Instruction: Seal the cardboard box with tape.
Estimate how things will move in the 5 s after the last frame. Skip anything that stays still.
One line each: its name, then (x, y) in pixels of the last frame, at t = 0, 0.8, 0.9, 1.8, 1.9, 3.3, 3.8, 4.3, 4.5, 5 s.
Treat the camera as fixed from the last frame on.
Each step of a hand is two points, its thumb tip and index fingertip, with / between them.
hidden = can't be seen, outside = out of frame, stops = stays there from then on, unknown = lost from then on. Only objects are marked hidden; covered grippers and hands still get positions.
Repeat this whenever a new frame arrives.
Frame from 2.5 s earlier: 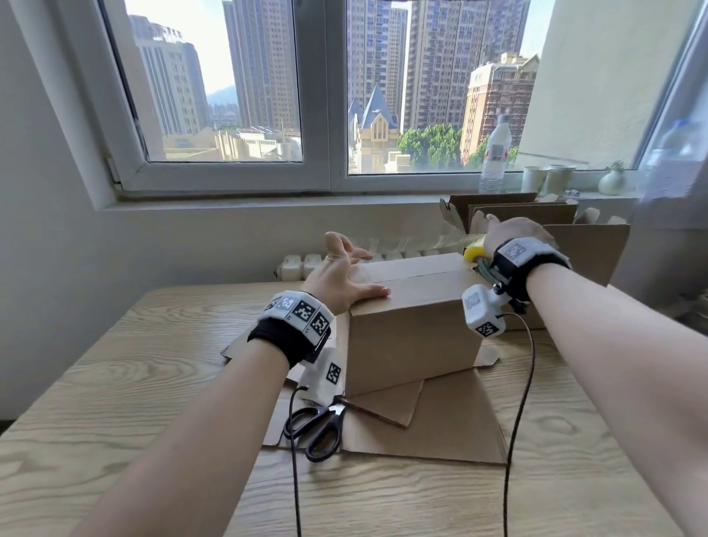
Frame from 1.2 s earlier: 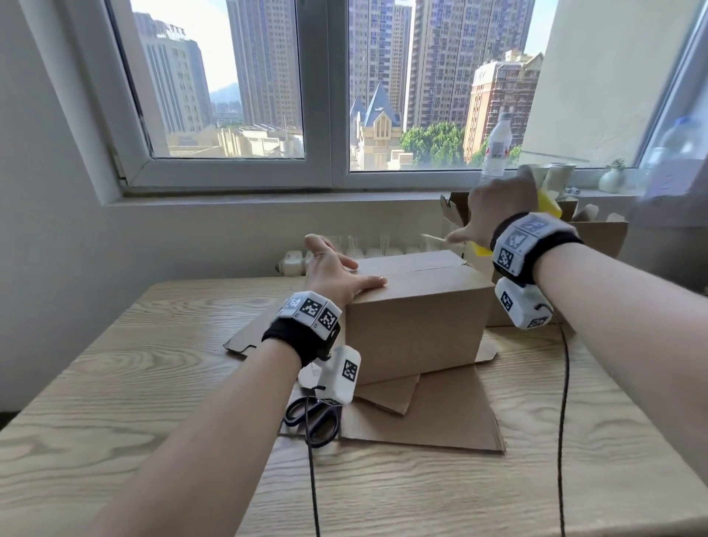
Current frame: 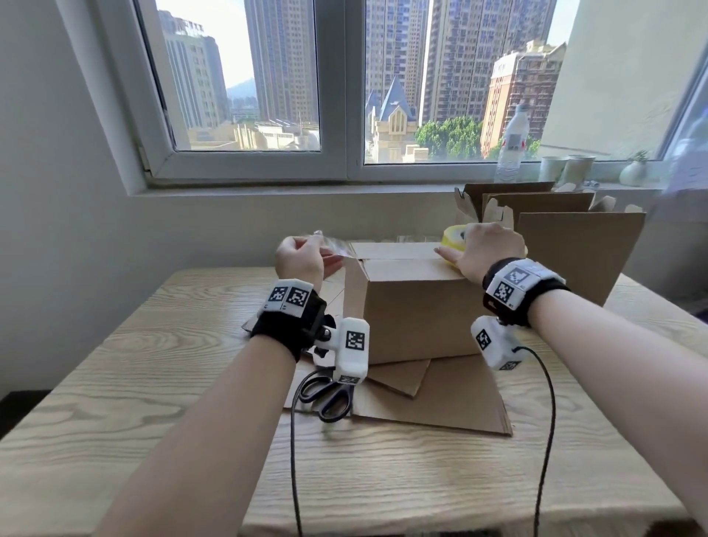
yellow tape roll: (465, 241) (466, 246) (465, 249) (520, 258) (519, 257) (510, 247) (509, 248) (505, 246) (500, 247) (479, 233)
left hand: (319, 235)/(317, 242) (365, 270)/(341, 244) (364, 269)/(341, 245) (365, 252)/(342, 251) (352, 244)/(343, 253) (338, 273)/(343, 283) (337, 269)/(326, 279) (380, 261)/(353, 247) stops
right hand: (439, 245)/(473, 245) (448, 246)/(467, 241) (446, 244)/(468, 244) (445, 231)/(463, 244) (435, 231)/(463, 242) (425, 247)/(460, 242) (424, 254)/(459, 249) (424, 249)/(455, 243) (429, 239)/(459, 210) (443, 224)/(495, 229)

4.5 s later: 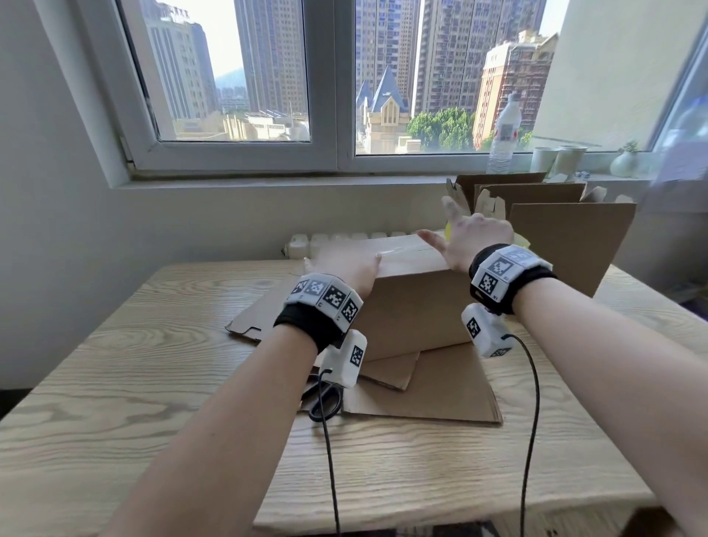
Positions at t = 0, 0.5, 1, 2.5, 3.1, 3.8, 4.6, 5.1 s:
brown cardboard box: (407, 297) (415, 298) (419, 307) (418, 310) (426, 311) (401, 302) stops
yellow tape roll: (492, 238) (471, 224) (503, 244) (530, 294) (531, 296) (533, 298) (523, 310) (514, 313)
left hand: (373, 254)/(343, 239) (374, 257)/(345, 235) (375, 260)/(356, 237) (376, 248)/(369, 240) (400, 262)/(374, 270) (478, 267)/(435, 243) (507, 279)/(464, 247) (510, 282)/(462, 247)
right hand: (421, 231)/(450, 202) (434, 215)/(487, 220) (447, 221)/(514, 229) (487, 262)/(538, 262) (486, 267)/(534, 267) (514, 253)/(531, 277) (542, 250)/(537, 271) (529, 258)/(529, 278)

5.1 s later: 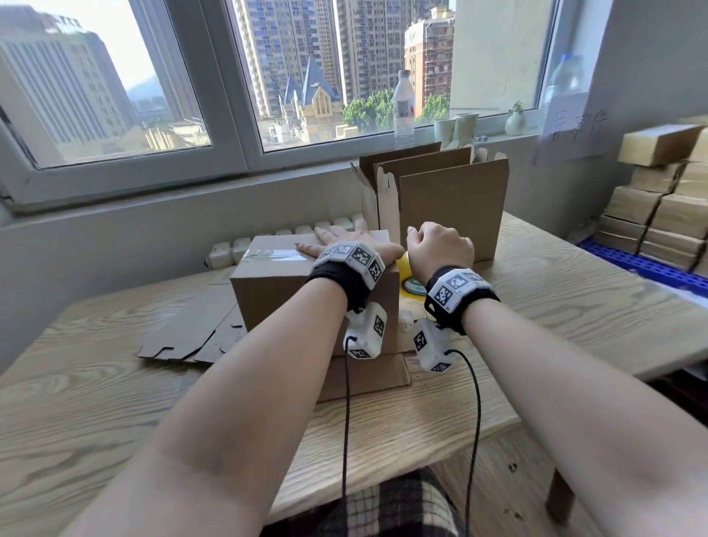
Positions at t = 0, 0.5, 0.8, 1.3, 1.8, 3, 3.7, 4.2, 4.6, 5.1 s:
brown cardboard box: (308, 292) (335, 294) (318, 274) (137, 263) (116, 314) (116, 327) (117, 327) (117, 327) (112, 324) (112, 319)
yellow tape roll: (416, 279) (416, 274) (392, 224) (221, 231) (200, 281) (195, 291) stops
black-handled scissors: (247, 397) (247, 397) (247, 397) (247, 397) (247, 397) (228, 403) (280, 388) (209, 318) (224, 280) (247, 235)
left hand: (400, 251)/(358, 226) (399, 294)/(394, 227) (382, 264)/(389, 205) (221, 274)/(235, 203) (201, 300)/(204, 247) (192, 305)/(180, 252) (189, 303)/(180, 252) (192, 308)/(182, 256) (195, 305)/(181, 255) (201, 272)/(187, 259)
right hand: (415, 225)/(421, 244) (419, 225)/(422, 239) (406, 184)/(410, 192) (240, 184)/(263, 183) (207, 245)/(235, 244) (213, 393)/(232, 376) (264, 399)/(265, 384) (204, 309)/(201, 306) (199, 288)/(219, 279) (237, 246)/(250, 232)

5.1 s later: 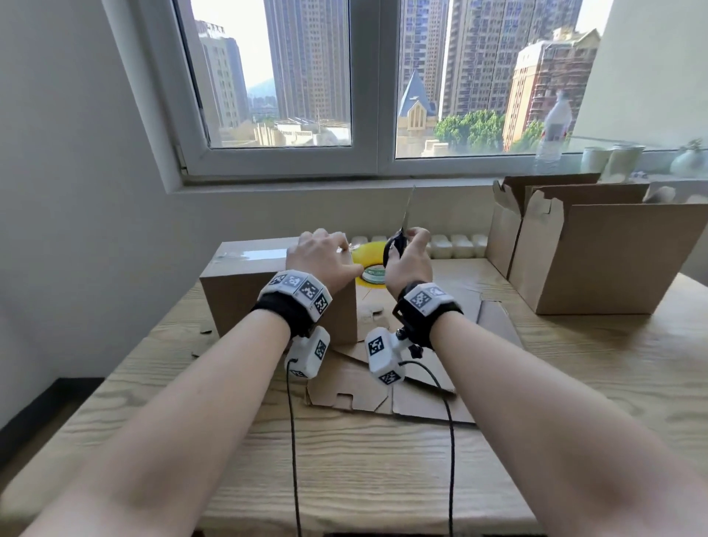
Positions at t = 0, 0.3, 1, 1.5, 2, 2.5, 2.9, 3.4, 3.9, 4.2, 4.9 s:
brown cardboard box: (281, 290) (281, 287) (280, 287) (280, 291) (280, 289) (277, 290) (278, 292) (278, 295) (289, 293) (279, 295) (337, 182)
black-handled scissors: (400, 237) (398, 233) (388, 250) (383, 284) (365, 275) (364, 278) (382, 314) (387, 306) hidden hidden hidden
left hand: (361, 264)/(346, 249) (363, 266)/(352, 242) (362, 265)/(352, 238) (355, 288)/(346, 236) (347, 291)/(347, 242) (351, 296)/(347, 244) (363, 301)/(348, 265) (361, 254)/(357, 217) (248, 241)/(231, 225) (244, 259)/(212, 263) (240, 110)/(228, 159)
right hand: (395, 246)/(408, 235) (392, 238)/(402, 228) (375, 241)/(378, 256) (382, 269)/(375, 300) (353, 261)/(356, 287) (354, 265)/(357, 282) (375, 310)/(386, 315) (399, 314)/(399, 313) (368, 253)/(374, 262) (326, 244)/(339, 256) (412, 195)/(412, 188)

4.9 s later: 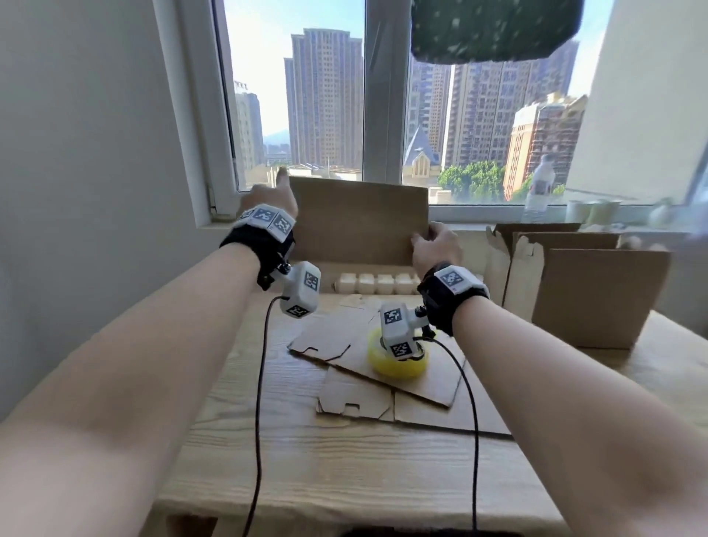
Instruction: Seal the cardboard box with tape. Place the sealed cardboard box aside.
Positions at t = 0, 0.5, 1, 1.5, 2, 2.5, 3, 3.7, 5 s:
brown cardboard box: (356, 224) (491, 225) (591, 288) (614, 333) (620, 335) (632, 338) (634, 337) (633, 345) (633, 345)
yellow tape roll: (397, 354) (397, 354) (397, 354) (397, 354) (397, 354) (397, 354) (397, 354) (397, 354) (355, 319)
black-handled scissors: hidden hidden (405, 342) (405, 342) (405, 342) (405, 342) (405, 342) hidden (362, 298)
left hand: (284, 168)/(269, 203) (420, 220)/(409, 202) (545, 316)/(528, 300) (594, 361)/(572, 335) (591, 333)/(561, 277) (590, 315)/(580, 273) (587, 336)/(575, 274) (444, 300)/(437, 298) (347, 319)/(336, 316)
right hand: (416, 236)/(416, 230) (589, 229)/(583, 234) (676, 346)/(691, 331) (639, 359)/(682, 358) (620, 344)/(674, 304) (613, 328)/(617, 281) (618, 334)/(636, 275) (471, 286)/(470, 273) (350, 318)/(358, 301)

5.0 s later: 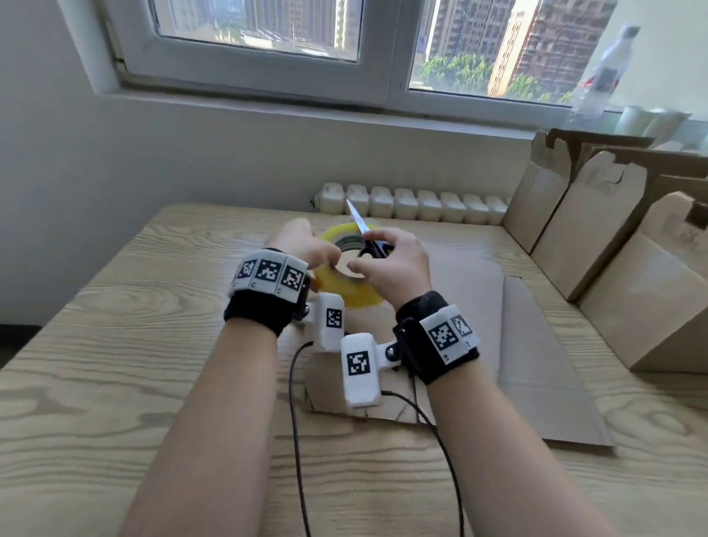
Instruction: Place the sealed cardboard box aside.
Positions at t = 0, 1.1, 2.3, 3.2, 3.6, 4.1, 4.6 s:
yellow tape roll: (352, 264) (202, 277) stops
black-handled scissors: (370, 237) (220, 255) stops
foldable brown cardboard box blank: (404, 290) (404, 290) (388, 245) (417, 218) (416, 218) (419, 207) (405, 145)
left hand: (340, 265)/(323, 256) (332, 231)/(308, 236) (318, 242)/(289, 229) (357, 196)/(336, 177) (354, 237)/(338, 213) (329, 205)/(319, 200) (309, 135)/(307, 136)
right hand: (347, 265)/(358, 238) (438, 241)/(449, 225) (473, 263)/(486, 251) (466, 256)/(496, 224) (447, 270)/(484, 229) (461, 257)/(478, 226) (418, 223)/(472, 162)

